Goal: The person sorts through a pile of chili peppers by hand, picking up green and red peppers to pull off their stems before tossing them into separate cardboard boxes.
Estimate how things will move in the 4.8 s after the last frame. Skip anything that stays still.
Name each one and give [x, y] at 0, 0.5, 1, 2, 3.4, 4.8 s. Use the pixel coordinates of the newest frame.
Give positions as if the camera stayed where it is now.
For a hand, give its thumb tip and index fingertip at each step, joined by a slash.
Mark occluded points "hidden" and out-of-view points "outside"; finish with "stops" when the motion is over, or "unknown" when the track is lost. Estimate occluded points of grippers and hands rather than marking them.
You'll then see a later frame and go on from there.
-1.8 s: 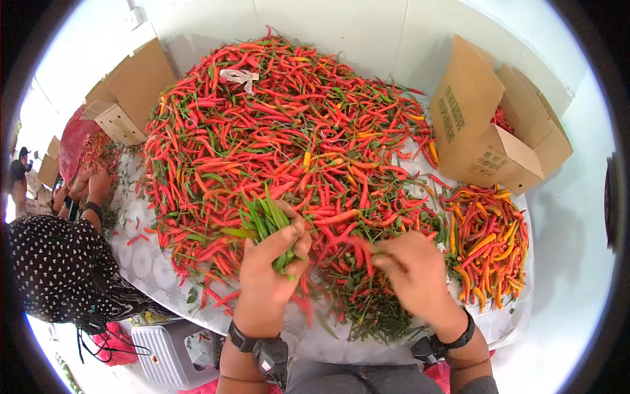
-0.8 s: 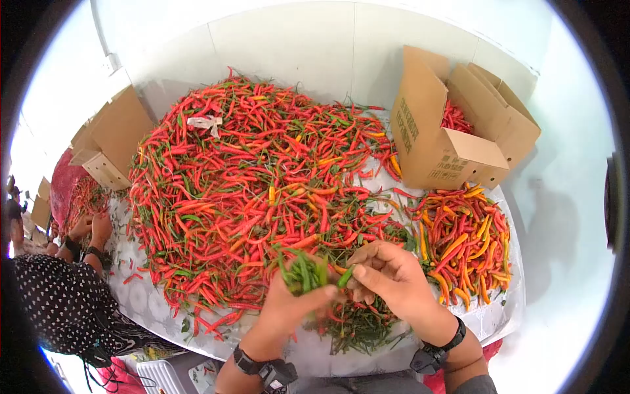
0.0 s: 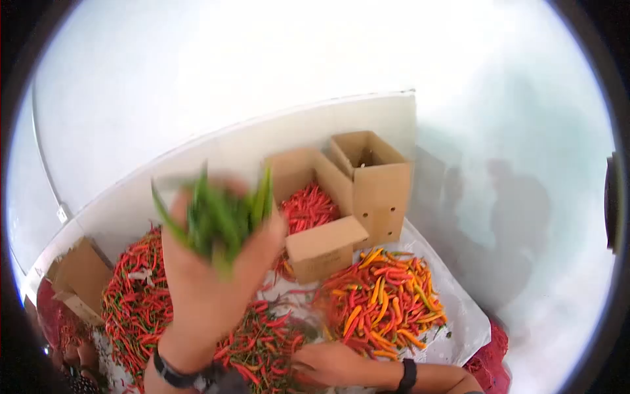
bunch of green chili peppers: [219, 217] [370, 134] hidden hidden hidden hidden
bunch of red chili peppers: hidden hidden hidden [206, 362] [192, 363] [201, 363]
left hand: [280, 223]/[243, 194] [381, 139]/[359, 121] [172, 282]/[168, 241] [214, 362]/[211, 354] [198, 358]/[203, 360] [195, 358]/[208, 361]
right hand: [296, 370]/[298, 363] [320, 357]/[324, 352] [313, 348]/[309, 339] [223, 364]/[222, 357] [245, 352]/[242, 346] [226, 378]/[222, 372]

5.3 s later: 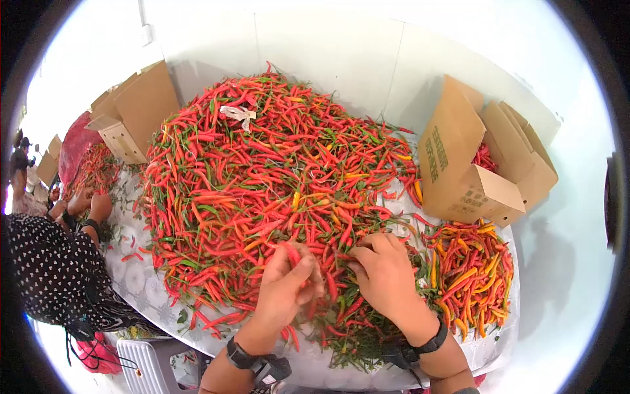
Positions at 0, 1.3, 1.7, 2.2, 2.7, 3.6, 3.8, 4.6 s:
bunch of red chili peppers: [294, 258] [290, 260] [295, 261] [305, 274] [283, 261] [298, 275] [301, 283] [277, 261]
left hand: [305, 256]/[310, 257] [304, 258]/[304, 254] [311, 258]/[310, 259] [330, 275]/[326, 268] [297, 260]/[298, 258] [321, 271]/[325, 274] [325, 274]/[326, 273] [289, 248]/[291, 252]
right hand: [359, 264]/[359, 251] [345, 251]/[362, 250] [357, 261]/[366, 252] [343, 290]/[343, 281] [361, 251]/[371, 247] [333, 297]/[336, 292] [334, 297]/[338, 291] [337, 284]/[345, 274]

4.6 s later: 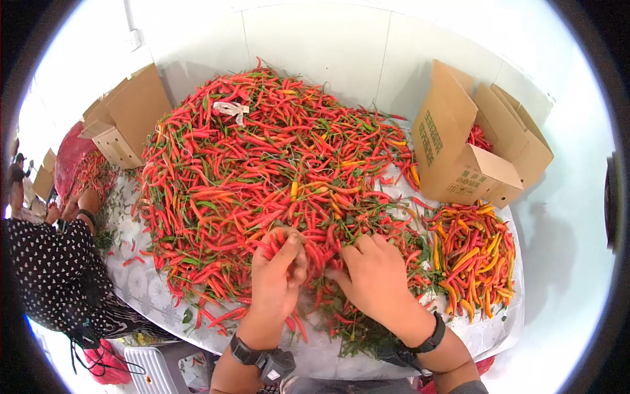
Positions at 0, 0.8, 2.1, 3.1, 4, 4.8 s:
bunch of red chili peppers: [280, 248] [266, 244] [292, 252] [267, 245] [282, 252] [275, 247]
left hand: [290, 235]/[293, 238] [276, 228]/[279, 232] [316, 251]/[307, 239] [272, 229]/[279, 233] [314, 247]/[305, 238] [284, 232]/[285, 233]
right hand: [341, 270]/[348, 258] [345, 256]/[347, 243] [324, 266]/[320, 272] [348, 227]/[355, 219] [328, 255]/[328, 251] [308, 286]/[318, 273]

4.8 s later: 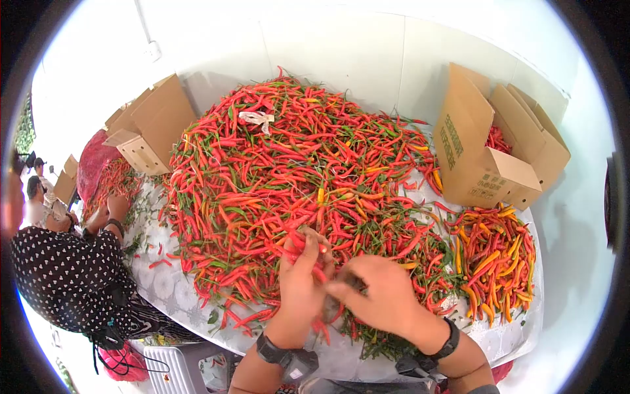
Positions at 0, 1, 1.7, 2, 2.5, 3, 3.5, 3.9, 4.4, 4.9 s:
bunch of red chili peppers: [303, 251] [283, 242] [313, 253] [316, 255] [280, 258] [290, 246] [316, 256] [308, 253] [312, 254] [301, 255]
orange-red chili pepper: hidden hidden hidden hidden hidden [341, 257] [344, 257] [342, 257] [342, 265] [313, 257]
left hand: [311, 237]/[313, 237] [284, 233]/[286, 230] [335, 251]/[333, 245] [343, 257]/[339, 248] [264, 230]/[273, 230] [312, 239]/[314, 236] [342, 259]/[338, 254] [329, 251]/[330, 246] [334, 258]/[333, 254] [305, 246]/[311, 244]
right hand: [334, 288]/[344, 276] [359, 218]/[367, 210] [353, 275]/[356, 271] [354, 284]/[358, 275] [365, 258]/[368, 246] [345, 233]/[349, 231] [351, 270]/[362, 270] [345, 274]/[363, 280] [350, 279]/[359, 281] [361, 287]/[360, 278]

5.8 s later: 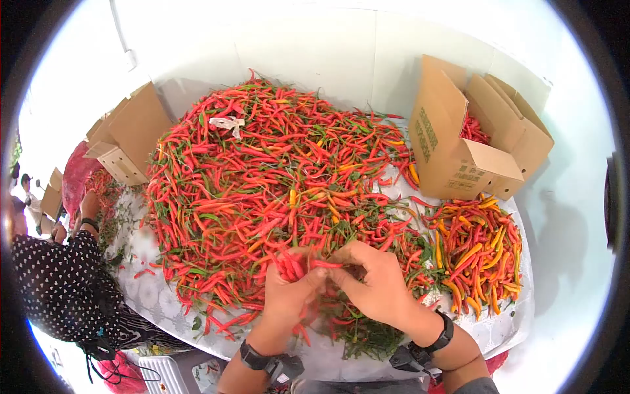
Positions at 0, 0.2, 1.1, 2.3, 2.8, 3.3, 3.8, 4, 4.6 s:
bunch of red chili peppers: [291, 267] [289, 269] [287, 268] [290, 268] [226, 262] [252, 262] [267, 269] [232, 261] [259, 268]
red chili pepper: hidden hidden hidden hidden hidden [306, 240] [279, 260] hidden hidden
left hand: [324, 269]/[316, 254] [318, 267]/[313, 259] [304, 260]/[301, 259] [304, 262]/[309, 259] [214, 240]/[216, 236] [266, 247]/[267, 240] [293, 257]/[283, 250] [241, 245]/[239, 244] [255, 250]/[260, 245]
right hand: [332, 271]/[336, 263] [332, 273]/[335, 263] [364, 253]/[363, 240] [321, 294]/[347, 292] [377, 242]/[385, 238] [324, 242]/[325, 233] [309, 265]/[313, 258] [335, 245]/[334, 236] [324, 241]/[331, 234]

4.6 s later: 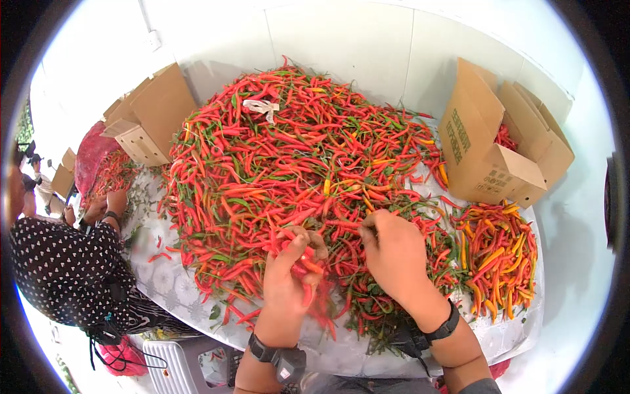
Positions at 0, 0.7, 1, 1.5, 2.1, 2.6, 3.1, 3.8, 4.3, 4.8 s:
bunch of red chili peppers: [298, 258] [314, 256] [313, 257] [308, 254] [282, 248] [323, 257] [289, 257] [310, 252] stops
curved red chili pepper: hidden hidden hidden hidden hidden hidden hidden [359, 258] [336, 263] [341, 265]
left hand: [296, 239]/[301, 234] [315, 246]/[323, 245] [313, 239]/[325, 242] [318, 239]/[324, 239] [277, 226]/[287, 220] [350, 259]/[344, 247] [281, 233]/[290, 224] [333, 259]/[334, 242] [335, 245]/[336, 242] [328, 244]/[330, 244]
right hand: [364, 234]/[372, 227] [356, 271]/[354, 259] [340, 272]/[351, 251] [348, 260]/[357, 259] [360, 239]/[354, 228] [357, 244]/[359, 244] [346, 271]/[340, 263] [371, 241]/[369, 235] [353, 272]/[364, 269] [352, 280]/[363, 271]

